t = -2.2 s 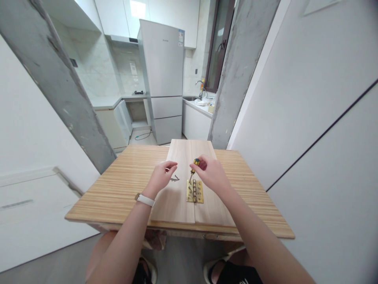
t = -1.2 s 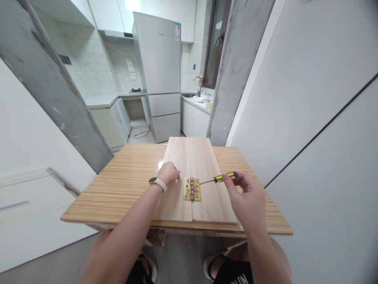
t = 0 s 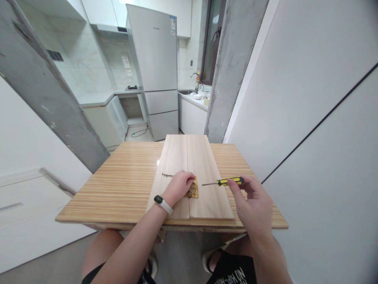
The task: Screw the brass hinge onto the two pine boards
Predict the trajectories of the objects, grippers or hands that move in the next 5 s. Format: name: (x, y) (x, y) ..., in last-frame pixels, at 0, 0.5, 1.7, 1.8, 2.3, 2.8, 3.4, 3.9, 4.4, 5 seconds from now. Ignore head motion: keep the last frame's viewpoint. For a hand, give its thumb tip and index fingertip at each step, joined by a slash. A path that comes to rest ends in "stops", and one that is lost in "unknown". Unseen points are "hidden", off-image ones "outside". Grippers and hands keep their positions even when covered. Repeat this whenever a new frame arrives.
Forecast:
yellow and black screwdriver: (223, 182) (212, 171) (198, 167) stops
left hand: (192, 180)/(196, 181) (192, 182)/(197, 177) (192, 182)/(197, 179) (192, 183)/(197, 179) (192, 183)/(196, 179) (196, 176)/(196, 170) (198, 171)/(201, 171) stops
right hand: (230, 181)/(233, 180) (215, 165)/(216, 163) (200, 161)/(198, 158) (200, 161)/(196, 155) (194, 162)/(194, 156) (194, 160)/(200, 162) (202, 161)/(193, 155) (200, 161)/(195, 162) (193, 159)/(202, 165) (200, 164)/(192, 165)

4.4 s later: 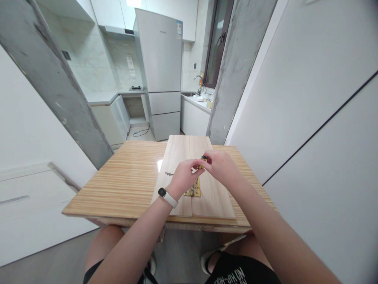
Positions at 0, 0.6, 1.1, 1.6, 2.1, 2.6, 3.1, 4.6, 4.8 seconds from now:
right hand: (198, 159)/(206, 165) (205, 163)/(197, 164) (204, 160)/(205, 165) (199, 160)/(207, 165) (208, 164)/(200, 165) (203, 162)/(208, 167) (203, 160)/(212, 167) (202, 159)/(212, 167) (203, 162)/(207, 161)

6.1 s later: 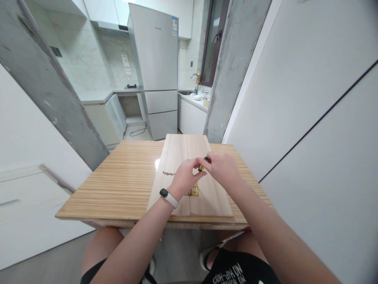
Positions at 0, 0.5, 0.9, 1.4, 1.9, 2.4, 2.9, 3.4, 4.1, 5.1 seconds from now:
left hand: (205, 172)/(202, 168) (200, 170)/(202, 168) (197, 170)/(202, 168) (205, 174)/(207, 167) (205, 174)/(206, 170) (200, 171)/(205, 171) (203, 174)/(205, 167) (205, 173)/(203, 170) (200, 173)/(204, 171) (204, 172)/(201, 169)
right hand: (198, 158)/(209, 165) (204, 161)/(198, 159) (203, 161)/(197, 162) (208, 162)/(211, 167) (204, 162)/(213, 168) (206, 164)/(200, 165) (203, 160)/(205, 164) (203, 157)/(211, 165) (207, 164)/(201, 168) (197, 159)/(205, 165)

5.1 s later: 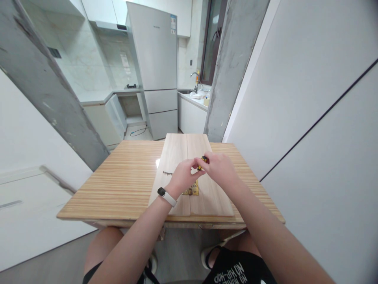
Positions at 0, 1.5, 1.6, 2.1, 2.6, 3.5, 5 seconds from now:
right hand: (197, 158)/(206, 164) (207, 162)/(210, 167) (206, 162)/(211, 166) (204, 159)/(211, 165) (202, 157)/(210, 164) (207, 163)/(201, 168) (203, 165)/(201, 160)

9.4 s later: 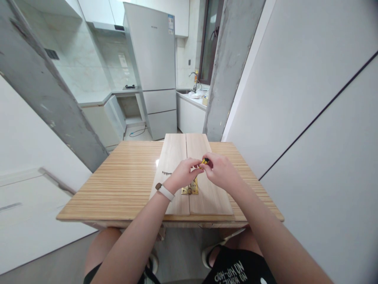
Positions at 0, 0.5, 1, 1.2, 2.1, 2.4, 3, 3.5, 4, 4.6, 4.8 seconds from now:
yellow and black screwdriver: (202, 165) (203, 167) (203, 167) (202, 166) (203, 165) (202, 163) (203, 160) (206, 171) (212, 179) stops
small dark screw: hidden hidden hidden hidden hidden hidden hidden (173, 173) (178, 176) (184, 183) (185, 183)
left hand: (203, 171)/(205, 170) (204, 171)/(205, 172) (206, 170)/(206, 169) (203, 170)/(207, 168) (205, 169)/(204, 169) (204, 168)/(202, 168) (188, 164)/(190, 162) (171, 174)/(172, 174) (175, 175)/(178, 178) (183, 181)/(186, 185) (184, 182)/(187, 185)
right hand: (204, 165)/(202, 164) (208, 165)/(202, 165) (206, 165)/(203, 165) (202, 163)/(205, 165) (202, 160)/(207, 165) (202, 165)/(201, 157) (206, 155)/(205, 149) (210, 169)/(210, 161) (218, 176)/(219, 168) (217, 179)/(219, 171) (217, 180)/(218, 170)

